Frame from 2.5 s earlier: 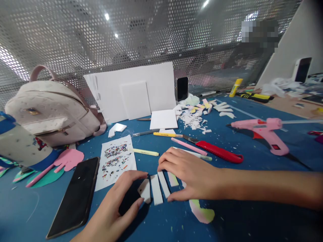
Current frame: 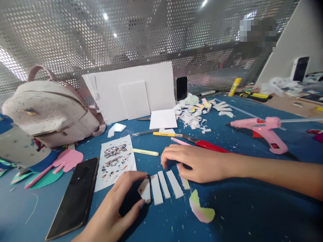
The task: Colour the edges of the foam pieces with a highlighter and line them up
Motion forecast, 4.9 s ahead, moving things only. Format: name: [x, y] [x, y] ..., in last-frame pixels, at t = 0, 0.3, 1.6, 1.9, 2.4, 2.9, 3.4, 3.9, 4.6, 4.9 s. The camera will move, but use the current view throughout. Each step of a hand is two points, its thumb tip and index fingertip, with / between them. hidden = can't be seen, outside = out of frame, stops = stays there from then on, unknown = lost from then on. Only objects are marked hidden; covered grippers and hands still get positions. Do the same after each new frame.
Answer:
wide white foam strip with coloured side: [175, 184] [173, 180] [172, 181] [172, 181] [172, 181] [171, 181] [172, 176] [172, 182] stops
white foam strip with pink-yellow side: [184, 180] [184, 180] [180, 173] [180, 174] [179, 175] [181, 175] stops
crescent foam tail piece: [200, 210] [200, 210] [200, 210] [200, 210] [200, 210] [200, 210] [200, 210] [200, 210] [199, 200] [195, 171]
left hand: [140, 195]/[145, 177] [151, 203]/[149, 170] [148, 198]/[145, 169] [147, 196]/[145, 168] [147, 197]/[145, 169] [145, 194]/[145, 169] [144, 194]/[145, 169] [145, 193]/[146, 170] stops
right hand: [181, 172]/[168, 173] [180, 195]/[165, 170] [187, 186]/[174, 166] [188, 187]/[175, 165] [189, 189]/[173, 165] [179, 194]/[167, 171] [179, 190]/[167, 170] [177, 198]/[168, 169] [209, 211]/[194, 189] [195, 173]/[198, 174]

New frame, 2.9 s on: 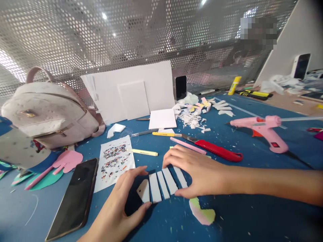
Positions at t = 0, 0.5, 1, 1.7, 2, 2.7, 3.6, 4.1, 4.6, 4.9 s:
crescent foam tail piece: [200, 214] [200, 214] [200, 214] [198, 200] [194, 171] [195, 173] [190, 172] stops
right hand: [178, 195]/[166, 171] [177, 191]/[166, 170] [176, 198]/[167, 169] [208, 212]/[193, 189] [194, 173]/[197, 174] [187, 193]/[175, 167] [192, 182]/[186, 165] [193, 184]/[185, 165] [216, 200]/[205, 192] [218, 202]/[209, 201]

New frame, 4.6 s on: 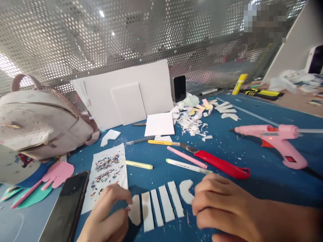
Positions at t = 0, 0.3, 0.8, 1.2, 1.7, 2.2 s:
clear nylon thread: [120, 143] [120, 139] [120, 136] [120, 139] [122, 131] [126, 130]
left hand: [121, 202]/[128, 214] [125, 143]/[126, 143] [120, 141]/[118, 137] [120, 141]/[118, 139] [120, 126]/[118, 125] [127, 119]/[125, 117]
right hand: outside/[203, 229] outside [217, 236]/outside [212, 230]/outside [185, 194]/[182, 205] [123, 131]/[125, 127]

